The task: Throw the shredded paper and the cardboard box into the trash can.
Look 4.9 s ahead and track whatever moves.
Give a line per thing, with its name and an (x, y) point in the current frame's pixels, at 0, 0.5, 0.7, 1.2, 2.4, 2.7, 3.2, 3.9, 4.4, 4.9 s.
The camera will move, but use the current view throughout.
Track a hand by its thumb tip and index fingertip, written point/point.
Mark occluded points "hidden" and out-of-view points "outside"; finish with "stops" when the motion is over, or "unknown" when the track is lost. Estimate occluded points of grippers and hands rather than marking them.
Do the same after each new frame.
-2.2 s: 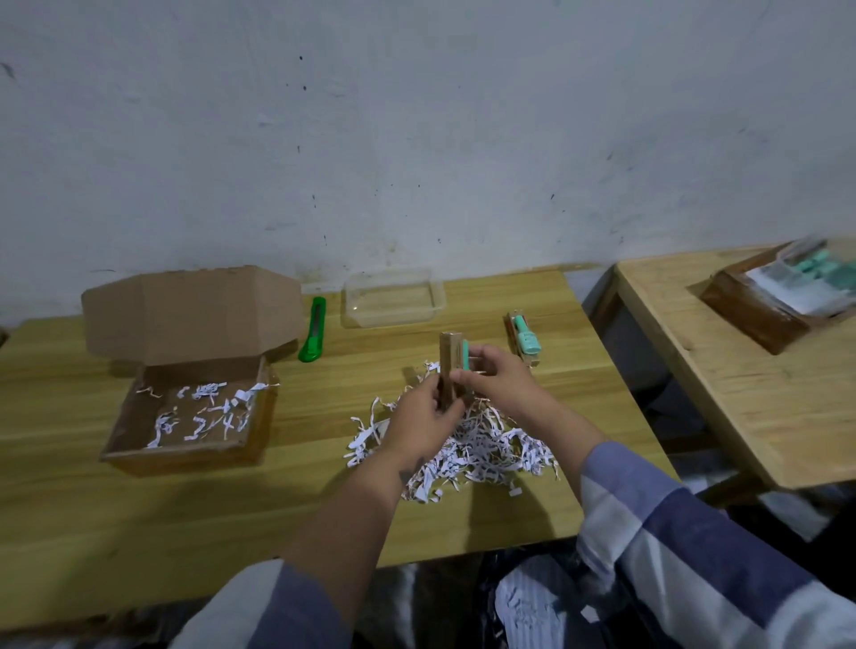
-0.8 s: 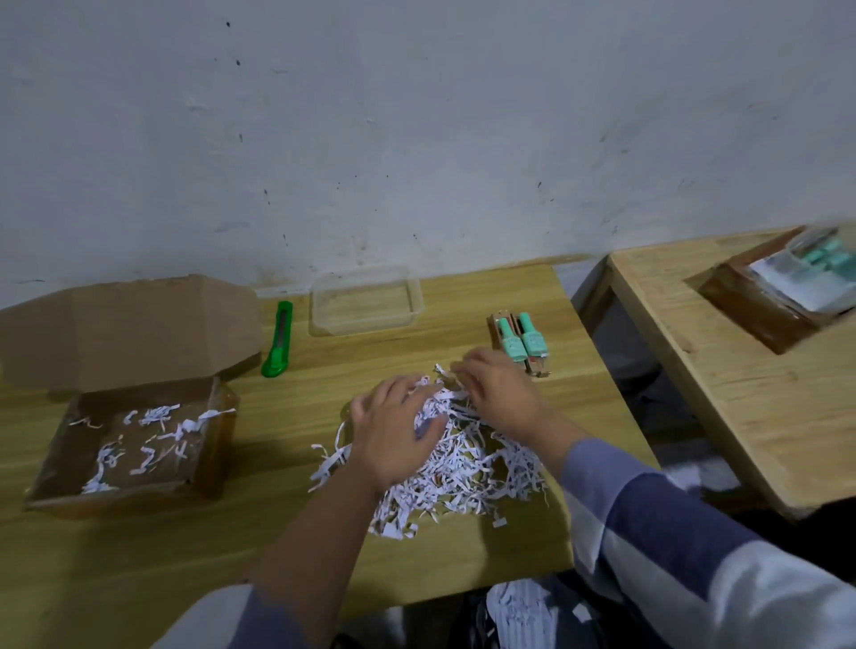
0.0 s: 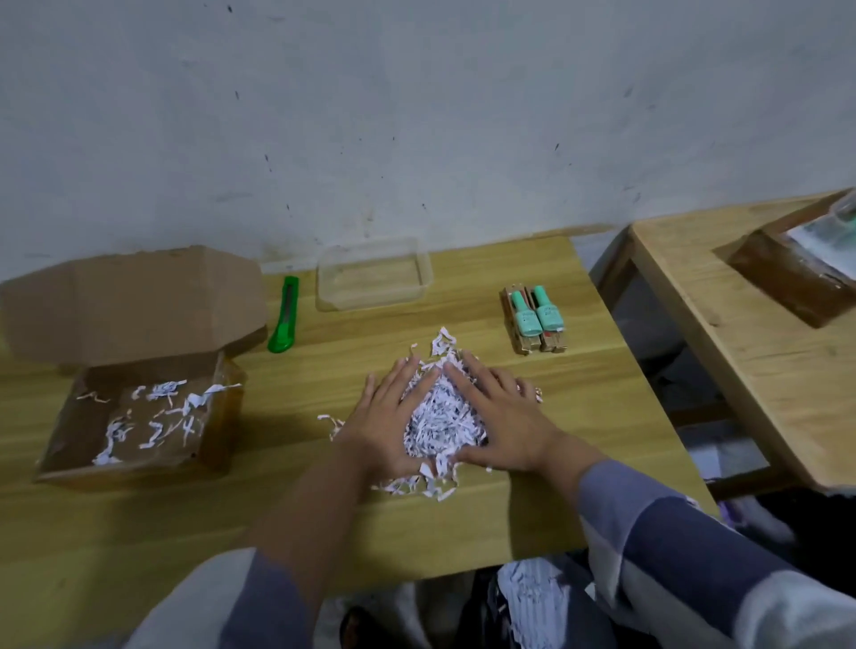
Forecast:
pile of white shredded paper: (439, 422) (458, 418) (515, 407) (678, 555) (550, 632) (537, 616) stops
small white paper scraps: hidden hidden (446, 354) (446, 354) (446, 354) (446, 354) (446, 354) (446, 354) (458, 368) (483, 407)
left hand: (450, 466)/(435, 365) (432, 437)/(447, 390) (496, 442)/(505, 392) outside/(728, 601) (609, 641)/(590, 614) outside/(657, 626) (501, 527)/(501, 501) (406, 423)/(400, 379) stops
right hand: (448, 454)/(446, 362) (482, 429)/(468, 408) (541, 439)/(526, 409) outside/(750, 624) (656, 622)/(624, 623) (735, 643)/outside (600, 499)/(586, 484) (423, 370)/(439, 329) (436, 394)/(442, 373) (484, 419)/(471, 412)

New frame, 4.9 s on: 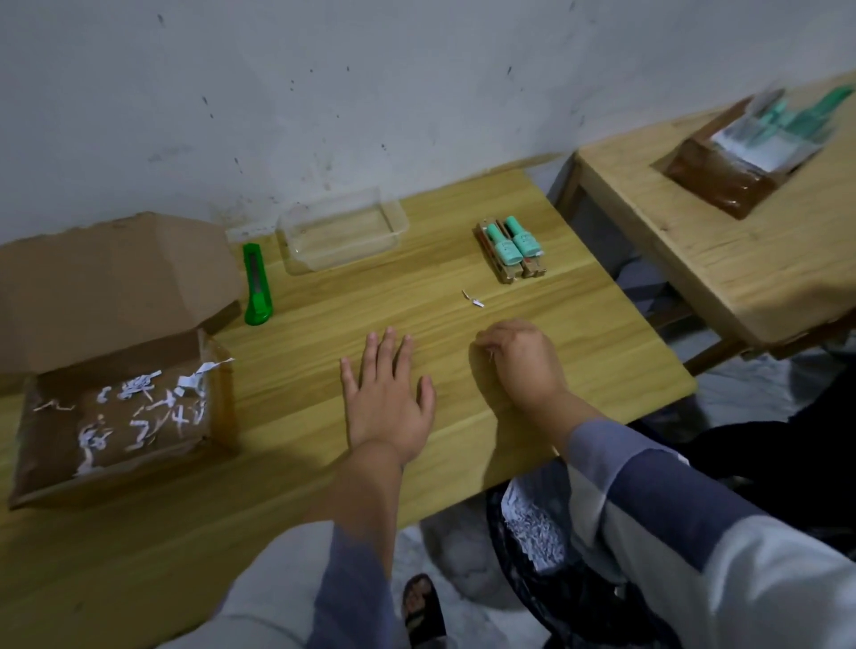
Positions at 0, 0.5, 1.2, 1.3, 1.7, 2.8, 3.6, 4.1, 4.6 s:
brown cardboard box with lid: (118, 372) (118, 372) (118, 372) (118, 372) (118, 372) (118, 372) (118, 372) (148, 373) (211, 330)
small white paper scraps: (487, 345) (487, 319) (511, 381) (510, 379) (553, 374) (661, 494) hidden hidden hidden
left hand: (425, 374)/(405, 332) (426, 371)/(405, 330) (425, 373)/(405, 331) (429, 373)/(406, 331) (439, 376)/(404, 331) (436, 385)/(405, 338) (247, 440)/(250, 391) (36, 466)/(4, 407) (107, 402)/(80, 326)
right hand: (494, 354)/(480, 351) (506, 322)/(474, 307) (519, 400)/(505, 385) (519, 396)/(505, 382) (571, 365)/(559, 362) (658, 495)/(663, 484) (372, 432)/(377, 404) (176, 410)/(194, 361) (251, 378)/(259, 322)

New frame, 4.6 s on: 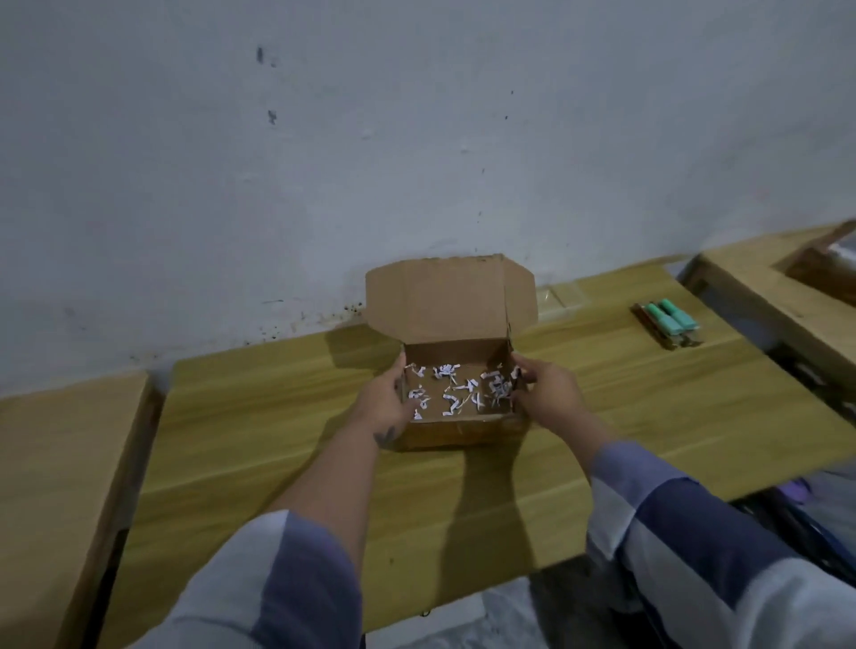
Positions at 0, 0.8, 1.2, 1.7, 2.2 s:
brown cardboard box with lid: (457, 361) outside outside (745, 594) (795, 608)
left hand: (418, 399)/(400, 346) outside/(832, 434) outside (722, 597)/(701, 562) (790, 594)/(772, 573)
right hand: (519, 391)/(516, 354) outside outside (800, 640)/(797, 615) outside

